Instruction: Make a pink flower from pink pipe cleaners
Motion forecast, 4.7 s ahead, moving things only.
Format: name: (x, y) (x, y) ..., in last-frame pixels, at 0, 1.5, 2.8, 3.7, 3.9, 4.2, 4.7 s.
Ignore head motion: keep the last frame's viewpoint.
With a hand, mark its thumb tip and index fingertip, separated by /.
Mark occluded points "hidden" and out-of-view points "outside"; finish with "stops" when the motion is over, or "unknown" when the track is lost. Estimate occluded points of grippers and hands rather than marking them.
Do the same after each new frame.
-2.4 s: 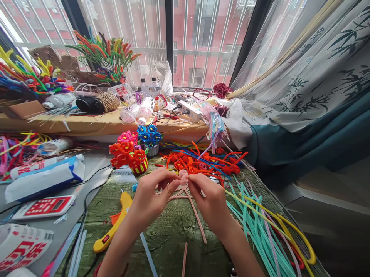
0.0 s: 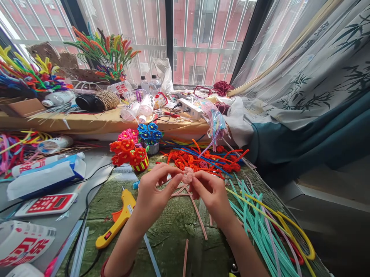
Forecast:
pink pipe cleaner flower: (188, 175) (192, 182) (188, 185) (187, 189) (189, 188) (188, 188) (191, 192)
left hand: (183, 176)/(183, 178) (191, 187)/(195, 172) (181, 183)/(186, 180) (181, 189)/(187, 182) (180, 188)/(187, 181) (179, 189)/(184, 182) (180, 186)/(187, 185)
right hand: (189, 178)/(186, 186) (189, 184)/(185, 182) (198, 186)/(184, 178) (199, 191)/(183, 185) (202, 189)/(185, 181) (202, 189)/(183, 183) (205, 192)/(188, 185)

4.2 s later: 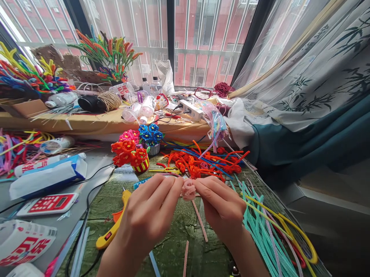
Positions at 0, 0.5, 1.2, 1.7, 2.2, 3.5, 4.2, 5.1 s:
pink pipe cleaner flower: (188, 189) (191, 193) (193, 198) (192, 198) (192, 195) (186, 190) (196, 181) (193, 186)
left hand: (180, 190)/(185, 183) (181, 187)/(188, 186) (181, 194)/(196, 187) (181, 197)/(195, 185) (182, 192)/(191, 184) (179, 193)/(187, 184) (190, 189)/(184, 170) (194, 194)/(193, 185)
right hand: (203, 190)/(184, 183) (206, 192)/(189, 186) (207, 192)/(189, 190) (204, 193)/(188, 194) (204, 192)/(188, 192) (201, 192)/(187, 179) (197, 184)/(198, 169) (188, 189)/(184, 178)

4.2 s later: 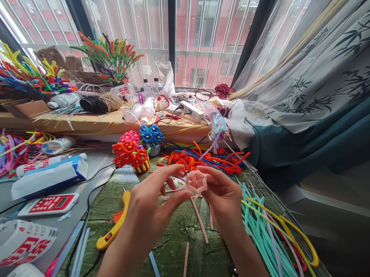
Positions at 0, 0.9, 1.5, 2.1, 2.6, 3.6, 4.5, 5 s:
pink pipe cleaner flower: (197, 182) (194, 187) (198, 196) (189, 186) (188, 193) (185, 190) (191, 192) (187, 185)
left hand: (191, 190)/(185, 171) (195, 195)/(193, 186) (189, 193)/(192, 191) (187, 187)/(185, 193) (193, 195)/(192, 204) (186, 180)/(189, 197) (197, 203)/(199, 179) (193, 197)/(191, 172)
right hand: (198, 185)/(199, 170) (189, 190)/(185, 179) (190, 201)/(192, 213) (185, 195)/(183, 205) (183, 199)/(183, 214) (185, 195)/(184, 211) (191, 192)/(185, 204) (191, 190)/(186, 199)

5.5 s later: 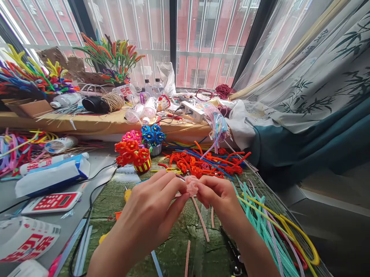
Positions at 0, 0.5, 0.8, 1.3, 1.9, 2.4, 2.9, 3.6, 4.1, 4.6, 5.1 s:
pink pipe cleaner flower: (191, 186) (196, 191) (197, 192) (197, 193) (190, 188) (189, 189) (187, 187) (189, 185) (194, 188) (195, 189) (195, 186)
left hand: (188, 196)/(186, 200) (194, 199)/(194, 206) (195, 201)/(197, 206) (196, 198)/(198, 209) (192, 193)/(192, 203) (194, 193)/(188, 205) (185, 191)/(180, 207) (183, 188)/(181, 201) (195, 192)/(190, 202) (199, 195)/(197, 204) (197, 190)/(195, 197)
right hand: (194, 184)/(199, 201) (197, 191)/(206, 206) (198, 190)/(206, 206) (197, 188)/(205, 205) (193, 191)/(185, 191) (193, 194)/(191, 203) (192, 192)/(188, 197) (192, 194)/(190, 201) (199, 183)/(203, 201) (197, 183)/(201, 199) (201, 181)/(204, 198)

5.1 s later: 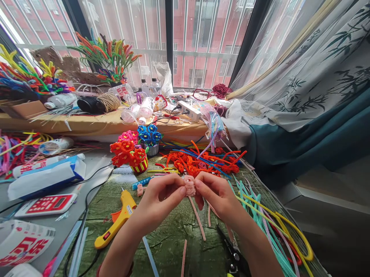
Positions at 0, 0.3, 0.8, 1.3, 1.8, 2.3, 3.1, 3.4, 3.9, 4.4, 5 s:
pink pipe cleaner flower: (189, 185) (191, 181) (192, 185) (192, 183) (193, 183) (192, 185) (194, 179) (194, 178) (200, 180) (196, 188) (189, 186)
left hand: (191, 190)/(189, 197) (192, 187)/(191, 194) (194, 190)/(194, 195) (194, 186)/(192, 192) (194, 187)/(191, 195) (193, 188)/(190, 196) (189, 187)/(191, 197) (189, 187)/(194, 192) (191, 190)/(192, 193) (195, 197)/(196, 203) (194, 187)/(192, 192)
right hand: (195, 180)/(198, 198) (196, 178)/(197, 193) (194, 180)/(196, 196) (194, 180)/(196, 195) (194, 180)/(195, 195) (194, 181)/(195, 196) (196, 181)/(196, 195) (195, 181)/(199, 199) (205, 175)/(208, 193) (197, 182)/(205, 201) (192, 187)/(187, 191)

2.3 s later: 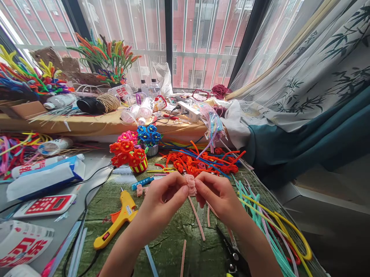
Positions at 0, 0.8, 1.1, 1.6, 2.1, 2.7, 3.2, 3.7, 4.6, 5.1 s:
pink pipe cleaner flower: (191, 185) (193, 179) (193, 178) (199, 180) (195, 188) (188, 186) (188, 183) (189, 184) stops
left hand: (192, 188)/(189, 196) (188, 187)/(190, 197) (188, 187)/(193, 192) (189, 190)/(191, 193) (194, 197)/(195, 202) (193, 187)/(191, 192) (191, 188)/(189, 191) (193, 187)/(189, 194) (192, 189)/(195, 194) (196, 189)/(194, 193)
right hand: (193, 181)/(194, 196) (195, 180)/(195, 195) (194, 181)/(198, 198) (203, 175)/(206, 193) (196, 182)/(204, 201) (191, 187)/(186, 191) (194, 189)/(189, 192) (199, 189)/(188, 189) (200, 189)/(191, 191) (200, 190)/(191, 191)

